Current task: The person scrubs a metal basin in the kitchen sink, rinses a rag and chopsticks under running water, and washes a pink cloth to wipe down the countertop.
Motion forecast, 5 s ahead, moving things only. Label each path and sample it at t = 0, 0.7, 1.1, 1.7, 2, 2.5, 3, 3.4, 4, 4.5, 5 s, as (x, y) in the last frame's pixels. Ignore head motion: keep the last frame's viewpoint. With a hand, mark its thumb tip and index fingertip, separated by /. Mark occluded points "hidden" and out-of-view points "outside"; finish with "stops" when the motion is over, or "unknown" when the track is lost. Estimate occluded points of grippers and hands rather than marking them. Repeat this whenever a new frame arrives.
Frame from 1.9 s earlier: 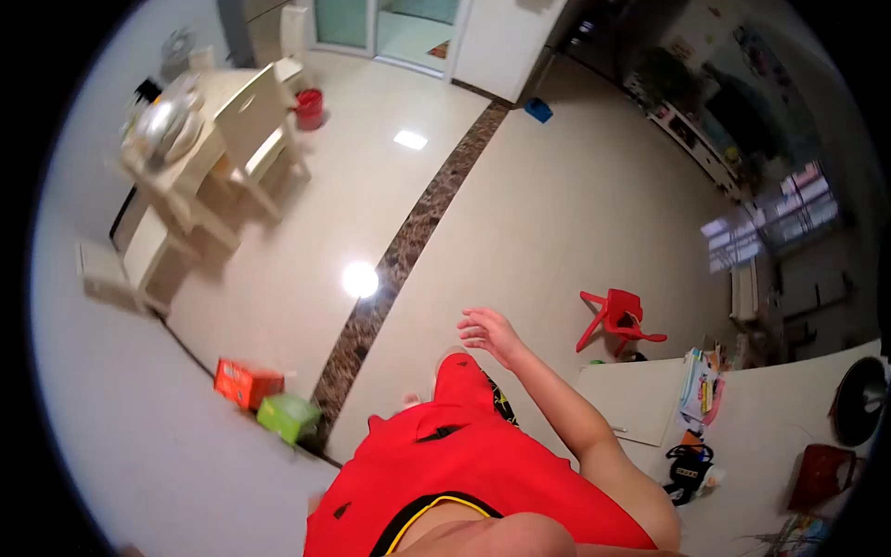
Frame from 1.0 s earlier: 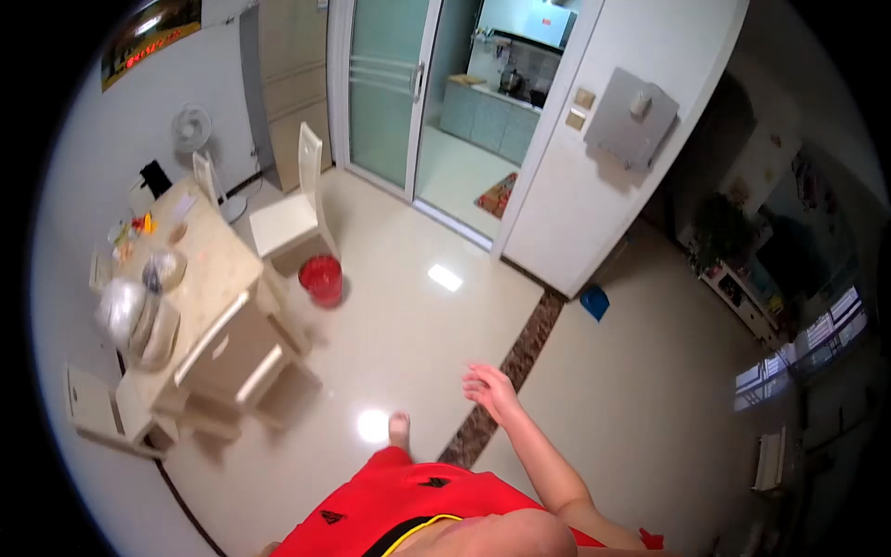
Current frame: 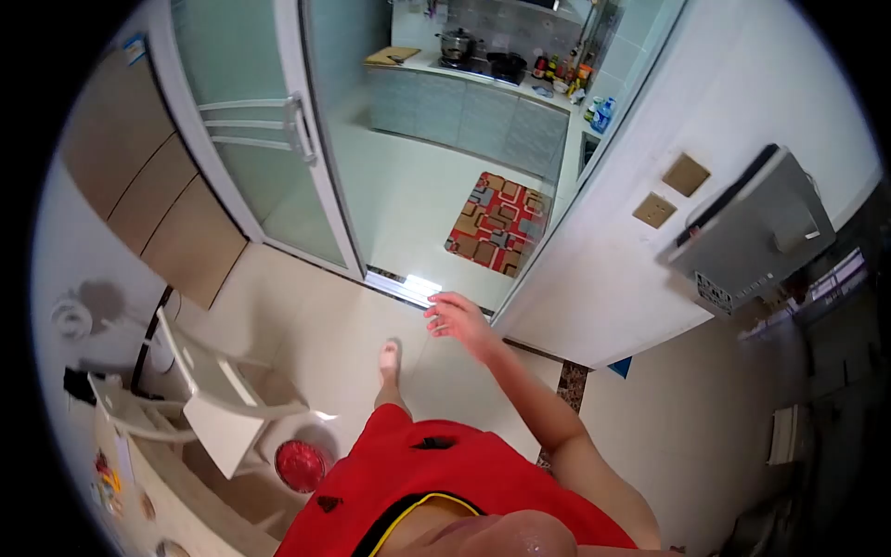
dark steel wool scourer: hidden (638, 194) (638, 194) (640, 193) (638, 203) (603, 182) (604, 189) (605, 164) (610, 194) (593, 188) (587, 161)
left hand: (307, 500)/(306, 504) (445, 136)/(445, 134) (443, 128)/(441, 130) (564, 123)/(567, 125) (593, 149)/(596, 152) (594, 176)/(599, 180) (593, 154)/(595, 155) (597, 148)/(597, 152) (605, 147)/(607, 149) stops
right hand: (437, 305)/(428, 302) (522, 155)/(518, 156) (569, 134)/(571, 138) (633, 183)/(640, 181) (633, 191)/(642, 193) (603, 177)/(610, 178) (606, 180)/(611, 184) (606, 158)/(611, 162) (617, 183)/(617, 190) (590, 174)/(592, 177) (591, 160)/(594, 161)

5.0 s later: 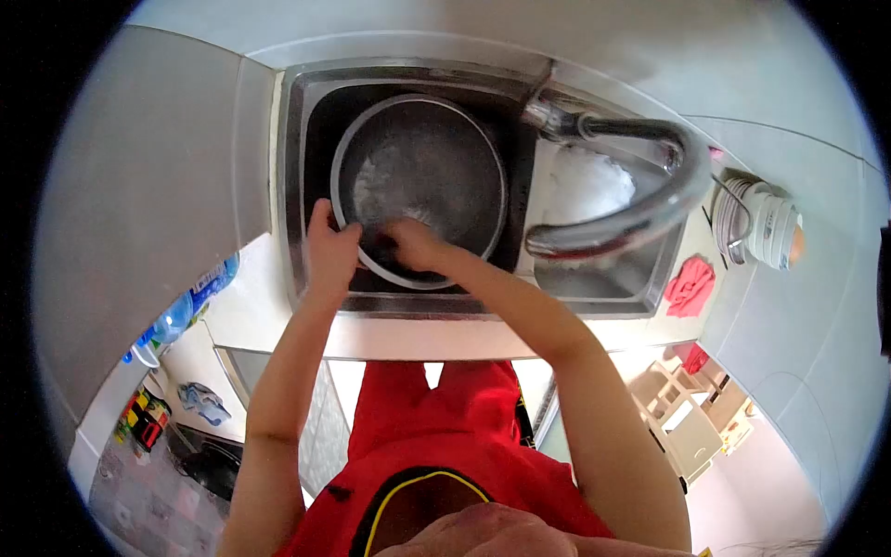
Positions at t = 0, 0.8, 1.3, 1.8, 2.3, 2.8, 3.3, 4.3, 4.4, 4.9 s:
round metal basin: (419, 191) (422, 271) (503, 315) (360, 416) (311, 447) (295, 417) (301, 400) (308, 348) (306, 327) (389, 207)
dark steel wool scourer: (386, 245) (598, 170) (556, 246) (514, 316) (335, 288) (317, 122) (430, 95) (424, 138) (440, 147) (479, 160)
left hand: (356, 227)/(347, 214) (294, 369)/(277, 341) (373, 434)/(364, 428) (303, 540)/(276, 527) (266, 548)/(253, 540) (257, 520)/(245, 511) (268, 503)/(250, 490) (258, 452)/(244, 448) (253, 425)/(237, 421) (354, 304)/(346, 319)
right hand: (395, 244)/(379, 227) (525, 185)/(530, 163) (508, 205)/(502, 186) (493, 302)/(476, 293) (326, 283)/(329, 258) (299, 138)/(328, 124) (450, 140)/(434, 103) (398, 155)/(394, 148) (410, 147)/(406, 139) (443, 174)/(438, 154)

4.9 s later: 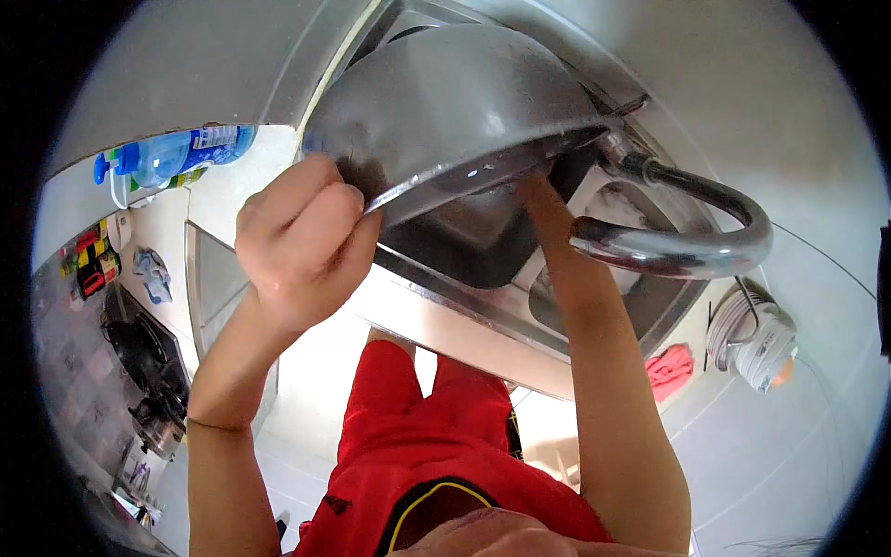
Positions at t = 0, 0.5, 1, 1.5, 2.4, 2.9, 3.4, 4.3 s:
round metal basin: (452, 118) (342, 81) (416, 96) (450, 164) (437, 146) stops
dark steel wool scourer: (528, 157) (565, 189) (605, 229) (645, 142) stops
left hand: (354, 211)/(339, 218) (242, 211)/(210, 225) (295, 255)/(271, 284) (352, 172)/(344, 173) (473, 153)/(491, 171) (496, 165)/(495, 185) (453, 143)/(485, 159) (506, 185)/(501, 200)
right hand: (485, 161)/(490, 140) (465, 125)/(472, 100) (595, 241)/(617, 231) (643, 177)/(652, 163) (526, 155)/(501, 146) (482, 169)/(467, 163) (458, 159)/(460, 154) (502, 179)/(478, 169)

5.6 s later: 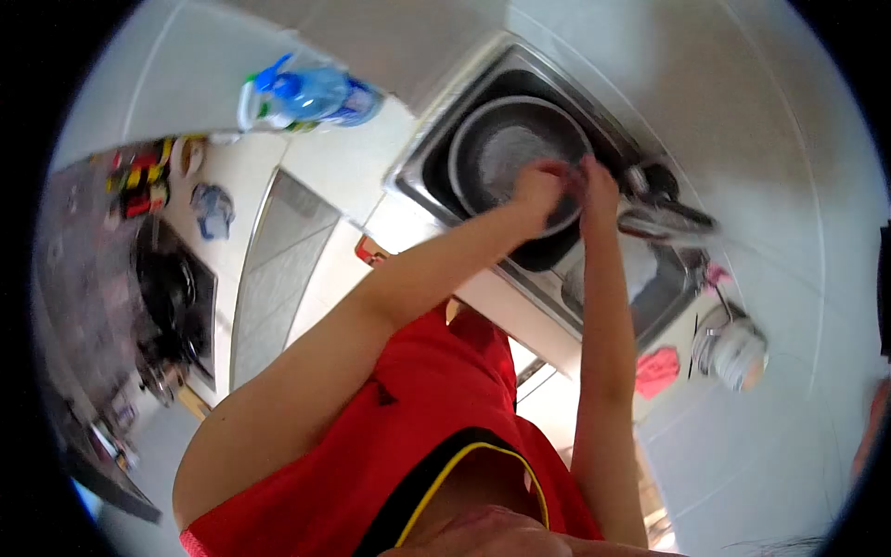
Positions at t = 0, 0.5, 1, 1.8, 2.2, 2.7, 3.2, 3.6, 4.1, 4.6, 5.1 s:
blue and grey rag: (212, 210) (212, 210) (194, 205) (586, 305) (633, 341) (619, 291) (527, 303) (505, 226) (503, 174) stops
black chopsticks: (693, 345) (693, 345) (693, 345) (693, 345) (693, 345) (693, 345) (693, 345) (693, 345) (688, 348) (677, 361) (522, 261)
left hand: (556, 177)/(563, 166) (352, 169)/(351, 149) (189, 206)/(191, 205) (575, 456)/(586, 448) (654, 514)/(673, 485) (653, 396)/(670, 366) (602, 410)/(639, 394) (615, 303)/(620, 280) (485, 187)/(475, 171) (593, 339)/(588, 326) (534, 243)/(539, 252)
right hand: (587, 161)/(582, 159) (553, 214)/(564, 198) (423, 205)/(432, 185) (629, 294)/(617, 285) (653, 433)/(663, 407) (658, 373)/(637, 350) (755, 499)/(748, 510) (592, 402)/(626, 376) (683, 377)/(691, 378) (654, 398)/(655, 393) (643, 189)/(638, 184)

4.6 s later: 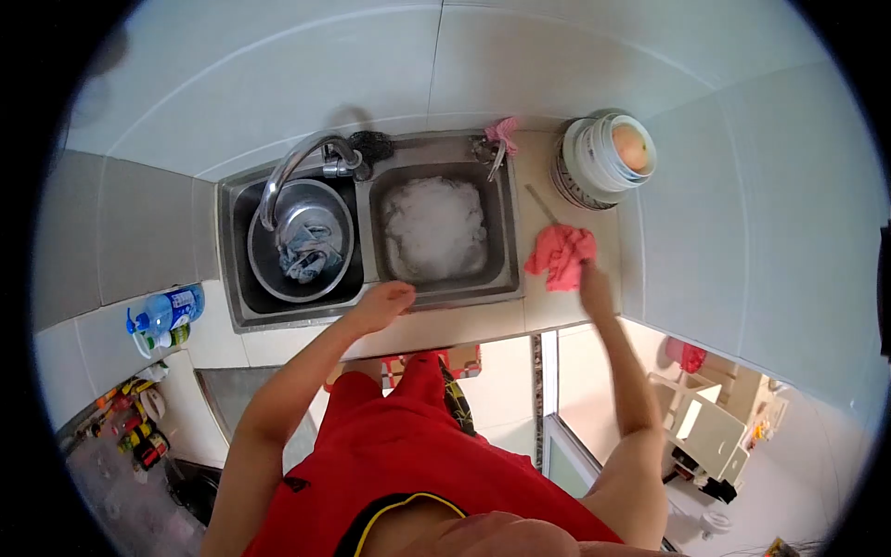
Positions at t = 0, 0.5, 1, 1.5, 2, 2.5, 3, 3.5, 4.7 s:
black chopsticks: (554, 223) (305, 299) (292, 241) (295, 232) (285, 235) (309, 250) hidden hidden outside
chrome faucet lever: (327, 152) (310, 165) (322, 145) stops
left hand: (405, 296)/(405, 289) (291, 282)/(292, 284) (287, 255)/(286, 259) (304, 235)/(302, 236) (298, 234)/(308, 227) (277, 239)/(289, 237) (377, 293)/(377, 276) (314, 486)/(296, 465) outside
right hand: (574, 275)/(573, 269) (287, 178)/(310, 171) (288, 236)/(287, 239) (298, 205)/(305, 187) (287, 222)/(299, 227) (349, 271)/(350, 275) (467, 256)/(476, 271) (355, 328)/(375, 327) outside

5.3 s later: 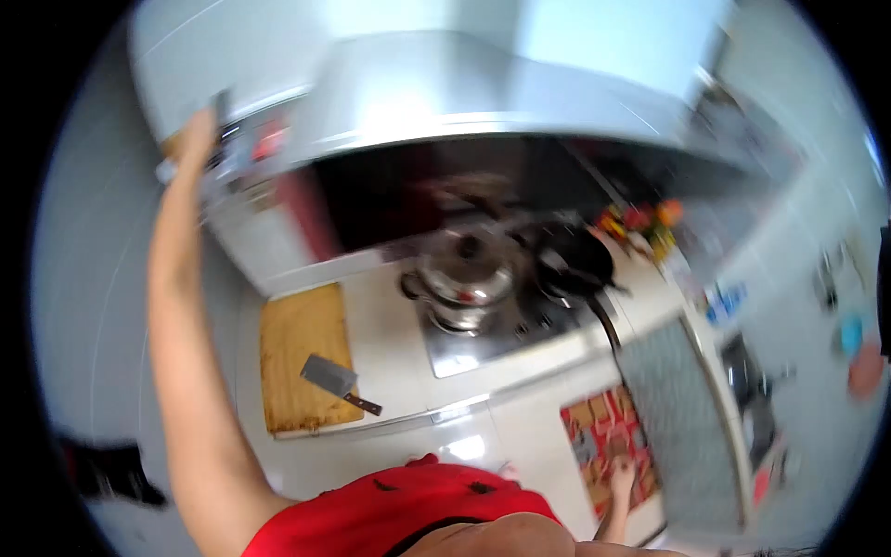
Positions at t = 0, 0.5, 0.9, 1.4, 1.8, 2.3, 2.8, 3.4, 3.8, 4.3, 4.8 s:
blue and grey rag: (719, 375) (719, 375) (719, 375) (718, 380) (707, 384) (746, 372) (737, 374) (741, 383) (740, 389) (744, 385) (735, 383)
left hand: (207, 120)/(205, 121) (419, 326)/(405, 311) (673, 354)/(685, 335) (731, 379)/(731, 380) (722, 372)/(720, 373) (764, 365)/(763, 365) (738, 357)/(740, 359) (751, 369)/(751, 374) (753, 380)/(750, 381) stops
right hand: (610, 459)/(611, 460) (681, 511)/(680, 511) (706, 493)/(704, 493) (722, 478)/(720, 482) (740, 450)/(739, 452) (755, 371)/(755, 367) (760, 373)/(758, 376) (762, 369)/(760, 377) (760, 372)/(758, 377) (763, 367)/(760, 372) (747, 380)/(744, 377)

